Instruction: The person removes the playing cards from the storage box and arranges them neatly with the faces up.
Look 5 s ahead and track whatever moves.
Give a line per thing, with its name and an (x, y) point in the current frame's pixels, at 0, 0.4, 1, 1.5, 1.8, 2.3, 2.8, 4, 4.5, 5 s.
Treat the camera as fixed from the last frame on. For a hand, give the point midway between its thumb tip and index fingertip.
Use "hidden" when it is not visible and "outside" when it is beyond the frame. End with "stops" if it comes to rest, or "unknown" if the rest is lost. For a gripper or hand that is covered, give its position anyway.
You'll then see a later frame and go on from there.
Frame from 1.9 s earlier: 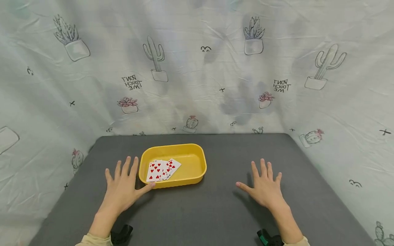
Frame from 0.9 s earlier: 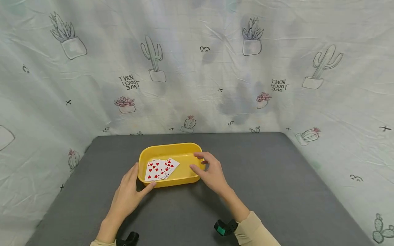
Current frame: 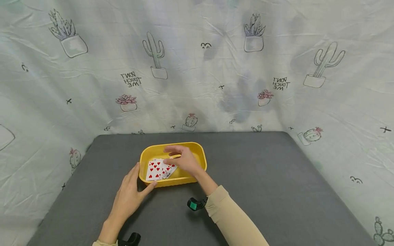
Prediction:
seven of hearts playing card: (155, 170) (155, 170) (154, 171) (156, 171) (156, 171) (156, 168) (160, 165) (181, 157) (208, 158) (219, 166)
right hand: (161, 157) (155, 163) (157, 168) (156, 169) (156, 169) (156, 165) (160, 164) (182, 158) (209, 160) (220, 166)

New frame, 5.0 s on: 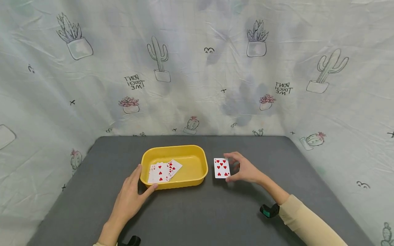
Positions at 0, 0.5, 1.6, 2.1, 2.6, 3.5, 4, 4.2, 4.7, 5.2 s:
right hand: (223, 168) (221, 167) (219, 168) (219, 168) (201, 159) (162, 170) stops

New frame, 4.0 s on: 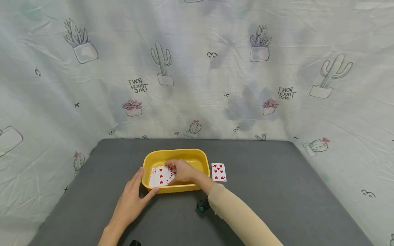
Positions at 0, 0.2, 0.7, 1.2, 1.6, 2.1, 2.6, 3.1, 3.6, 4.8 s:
three of hearts playing card: (161, 176) (161, 176) (161, 174) (161, 173) (162, 172) (162, 171) (164, 164) (180, 155) (203, 157) (236, 171)
right hand: (163, 176) (162, 175) (163, 174) (163, 173) (163, 172) (163, 170) (166, 164) (183, 156) (207, 159) (240, 171)

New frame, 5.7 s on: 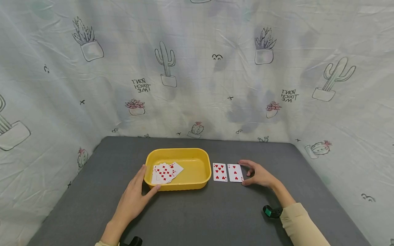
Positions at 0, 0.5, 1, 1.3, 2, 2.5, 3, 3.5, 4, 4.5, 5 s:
right hand: (239, 173) (240, 174) (235, 167) (201, 163) (168, 168) (165, 171) (165, 174) (166, 175) stops

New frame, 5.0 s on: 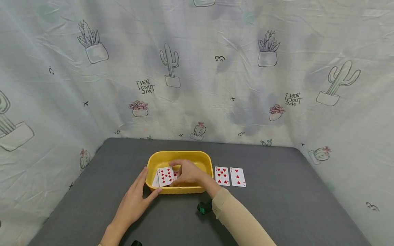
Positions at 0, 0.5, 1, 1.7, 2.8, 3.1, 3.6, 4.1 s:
nine of diamonds playing card: (166, 176) (171, 169) (185, 168) (249, 188) (254, 177) stops
right hand: (167, 176) (170, 170) (185, 168) (251, 187) (257, 178) stops

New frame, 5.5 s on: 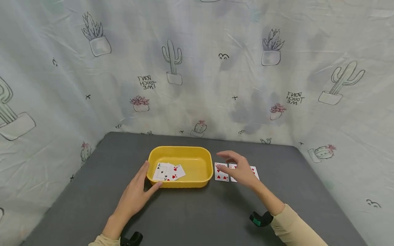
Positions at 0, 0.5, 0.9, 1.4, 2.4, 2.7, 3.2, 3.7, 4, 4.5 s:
right hand: (217, 162) (187, 162) (175, 162) (166, 163) (161, 170) (162, 170) (166, 169) stops

